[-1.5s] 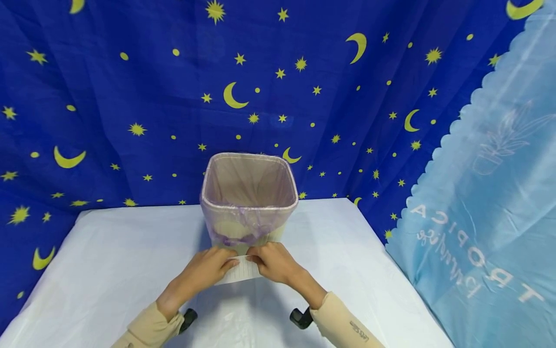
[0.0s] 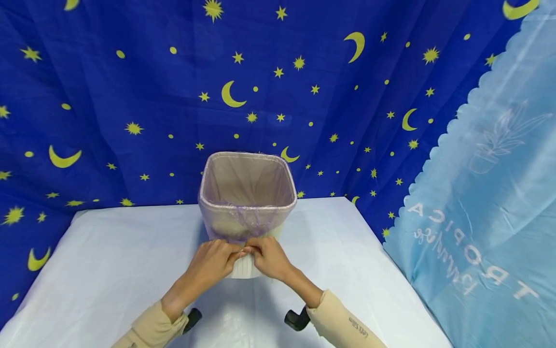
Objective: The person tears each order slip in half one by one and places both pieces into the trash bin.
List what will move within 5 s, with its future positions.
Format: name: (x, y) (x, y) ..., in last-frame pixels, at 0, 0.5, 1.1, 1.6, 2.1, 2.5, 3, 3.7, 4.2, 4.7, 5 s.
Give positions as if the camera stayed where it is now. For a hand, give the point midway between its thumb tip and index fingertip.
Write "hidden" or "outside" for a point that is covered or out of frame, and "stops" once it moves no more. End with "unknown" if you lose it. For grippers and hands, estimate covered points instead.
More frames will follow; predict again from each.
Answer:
right hand: (245, 254) (245, 253) (240, 260) (242, 259) (243, 258) (240, 264) (243, 262) (243, 261) (242, 263) (237, 268) (240, 265)

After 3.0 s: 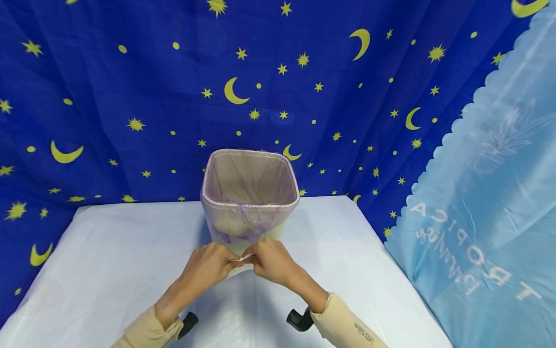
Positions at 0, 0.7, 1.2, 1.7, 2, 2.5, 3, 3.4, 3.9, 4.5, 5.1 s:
white paper order slip: (242, 263) (247, 258) (245, 261) (243, 263) (243, 264) (246, 261) (248, 259) (250, 259) (249, 260) (248, 261) (250, 253)
right hand: (245, 260) (244, 259) (244, 262) (239, 266) (242, 263) (245, 263) (245, 262) (246, 261) (247, 262) (249, 260) (252, 250)

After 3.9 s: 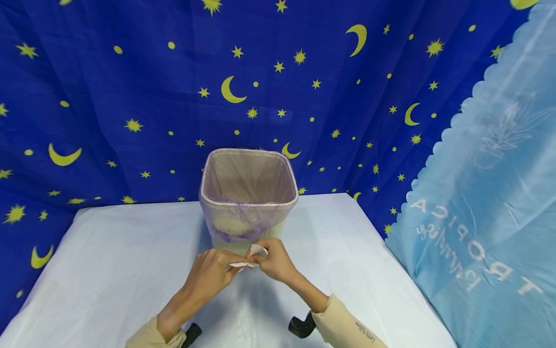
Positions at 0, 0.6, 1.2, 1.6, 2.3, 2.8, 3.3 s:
white paper order slip: (248, 259) (247, 260) (249, 252) (248, 244) (250, 205) (251, 183) hidden
left hand: (246, 266) (242, 263) (235, 255) (235, 245) (235, 205) (231, 182) unknown
right hand: (246, 261) (248, 260) (251, 249) (256, 239) (263, 198) (265, 177) unknown

